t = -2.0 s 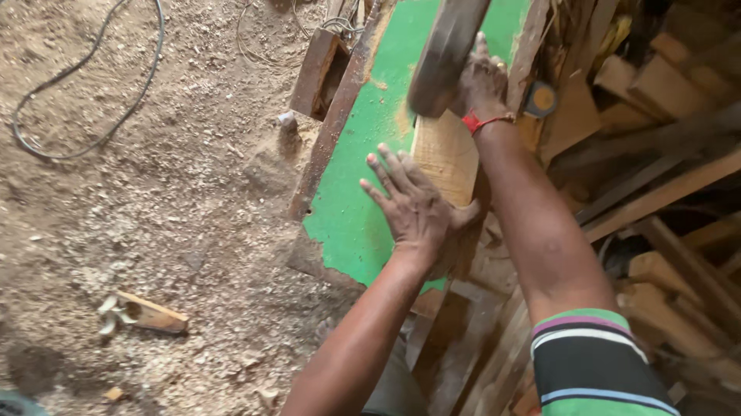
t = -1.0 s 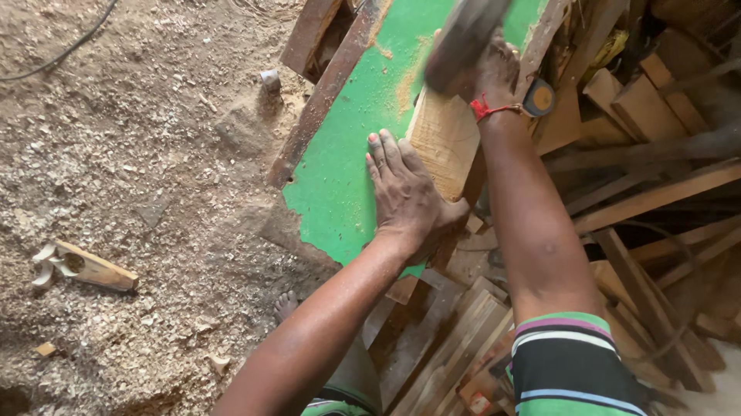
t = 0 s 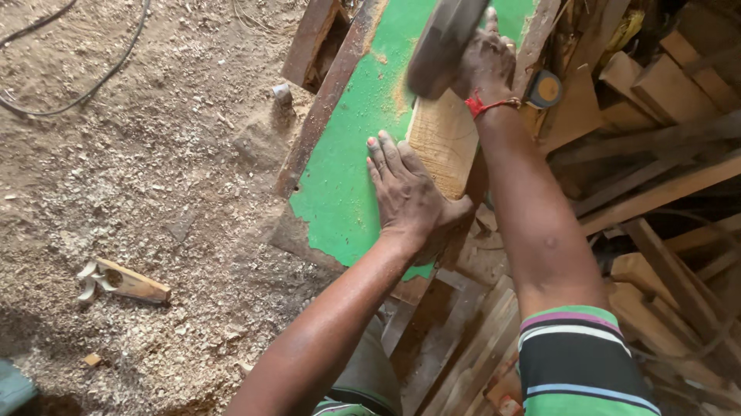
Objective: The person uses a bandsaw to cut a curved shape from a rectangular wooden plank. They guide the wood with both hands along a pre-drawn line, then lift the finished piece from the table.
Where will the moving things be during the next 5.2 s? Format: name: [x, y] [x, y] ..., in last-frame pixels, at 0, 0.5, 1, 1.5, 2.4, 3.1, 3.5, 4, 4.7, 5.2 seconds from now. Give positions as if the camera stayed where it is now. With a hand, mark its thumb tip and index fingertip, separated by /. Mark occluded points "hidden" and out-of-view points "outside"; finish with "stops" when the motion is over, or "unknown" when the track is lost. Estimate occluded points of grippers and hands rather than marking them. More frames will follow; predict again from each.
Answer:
right hand: [446, 53]/[461, 16] [441, 55]/[464, 13] [437, 53]/[455, 19] [432, 48]/[452, 20] [434, 55]/[449, 18] [439, 66]/[450, 24] [436, 47]/[461, 14] [441, 65]/[467, 15] [448, 53]/[468, 29] [457, 62]/[471, 35]

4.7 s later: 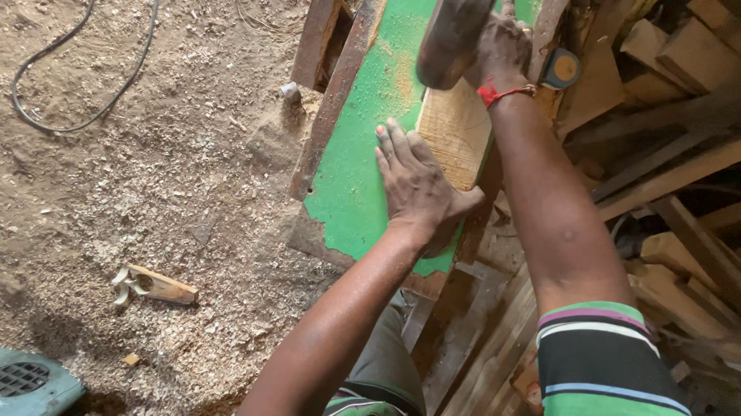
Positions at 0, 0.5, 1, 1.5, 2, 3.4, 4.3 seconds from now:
left hand: [478, 187]/[408, 128] [477, 188]/[407, 126] [476, 189]/[407, 129] [474, 190]/[405, 125] [472, 190]/[406, 127] [469, 195]/[405, 127] [464, 195]/[401, 114]
right hand: [456, 38]/[476, 11] [466, 47]/[479, 17] [453, 31]/[470, 4] [464, 40]/[476, 3] [460, 30]/[480, 2] [472, 45]/[473, 11] [457, 19]/[490, 2]

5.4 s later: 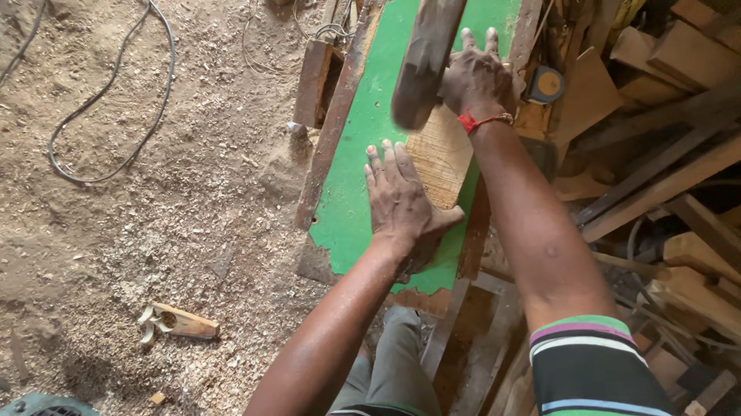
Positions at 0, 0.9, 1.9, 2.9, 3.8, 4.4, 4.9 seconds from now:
right hand: [430, 47]/[466, 28] [437, 43]/[465, 27] [434, 63]/[440, 45] [435, 70]/[440, 44] [441, 67]/[442, 43] [476, 23]/[489, 24] [459, 55]/[472, 28]

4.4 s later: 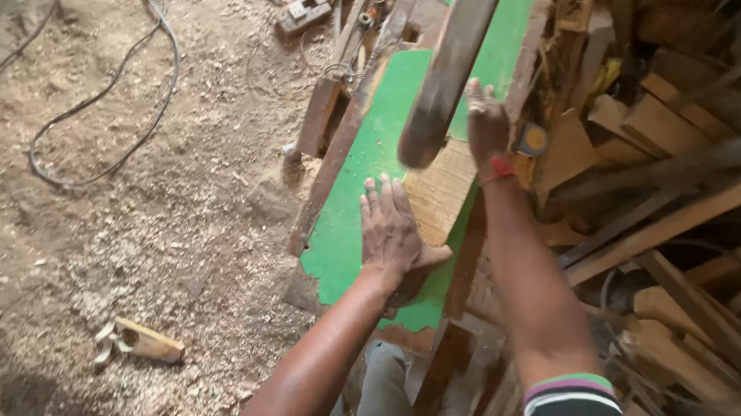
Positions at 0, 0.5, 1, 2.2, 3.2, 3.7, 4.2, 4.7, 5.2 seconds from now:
light brown wooden plank: [438, 194] [442, 194] [442, 184] [440, 190] [429, 189] [429, 187] [426, 188] [423, 187] [419, 185]
left hand: [447, 253]/[392, 178] [456, 252]/[398, 176] [460, 241]/[396, 172] [455, 243]/[396, 177] [445, 241]/[391, 175] [444, 240]/[390, 174] [441, 241]/[388, 174] [438, 238]/[387, 173] [433, 237]/[386, 171]
right hand: [473, 78]/[484, 80] [456, 104]/[468, 81] [467, 93]/[450, 76] [441, 125]/[454, 87] [422, 123]/[435, 99] [423, 110]/[437, 87] [417, 129]/[434, 98] [415, 101]/[432, 85] [406, 122]/[431, 99]

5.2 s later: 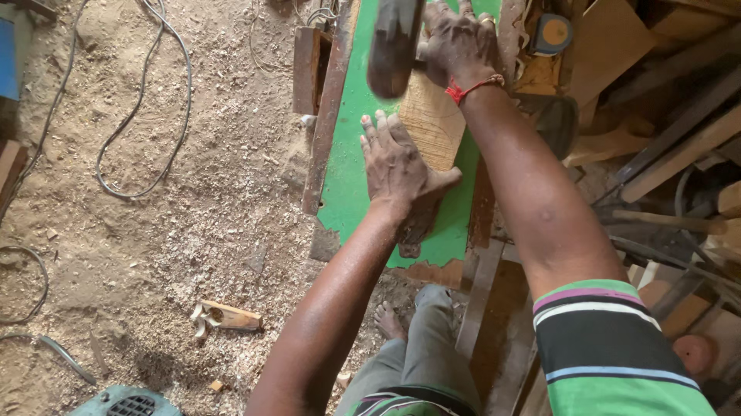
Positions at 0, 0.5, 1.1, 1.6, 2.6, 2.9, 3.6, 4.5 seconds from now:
light brown wooden plank: [431, 120] [431, 120] [433, 118] [444, 118] stops
left hand: [455, 172]/[391, 113] [454, 172]/[394, 114] [459, 171]/[394, 110] [471, 170]/[398, 108] stops
right hand: [404, 55]/[427, 21] [407, 37]/[430, 25] [402, 45]/[424, 9] [427, 38]/[449, 3] [429, 43]/[445, 8] [434, 38]/[442, 9] [420, 39]/outside [425, 40]/[442, 8]

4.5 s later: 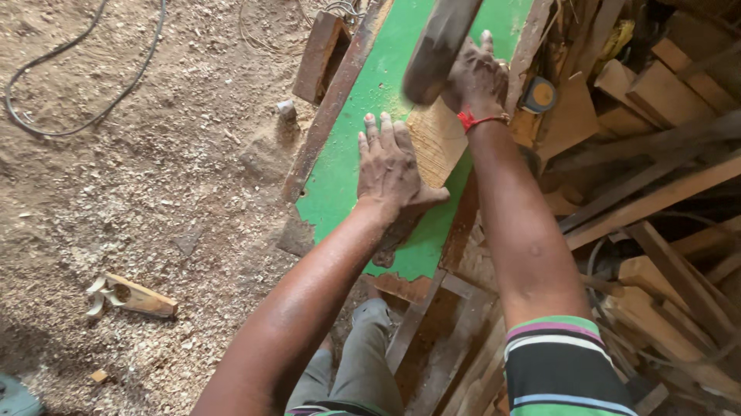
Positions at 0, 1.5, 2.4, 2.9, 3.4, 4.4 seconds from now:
left hand: [447, 198]/[394, 118] [436, 195]/[389, 120] [431, 190]/[388, 117] [430, 201]/[387, 117] [427, 204]/[388, 117] [440, 199]/[397, 125]
right hand: [431, 65]/[452, 42] [416, 61]/[445, 48] [418, 62]/[449, 45] [424, 58]/[462, 43] [432, 71]/[452, 50] [481, 72]/[480, 52]

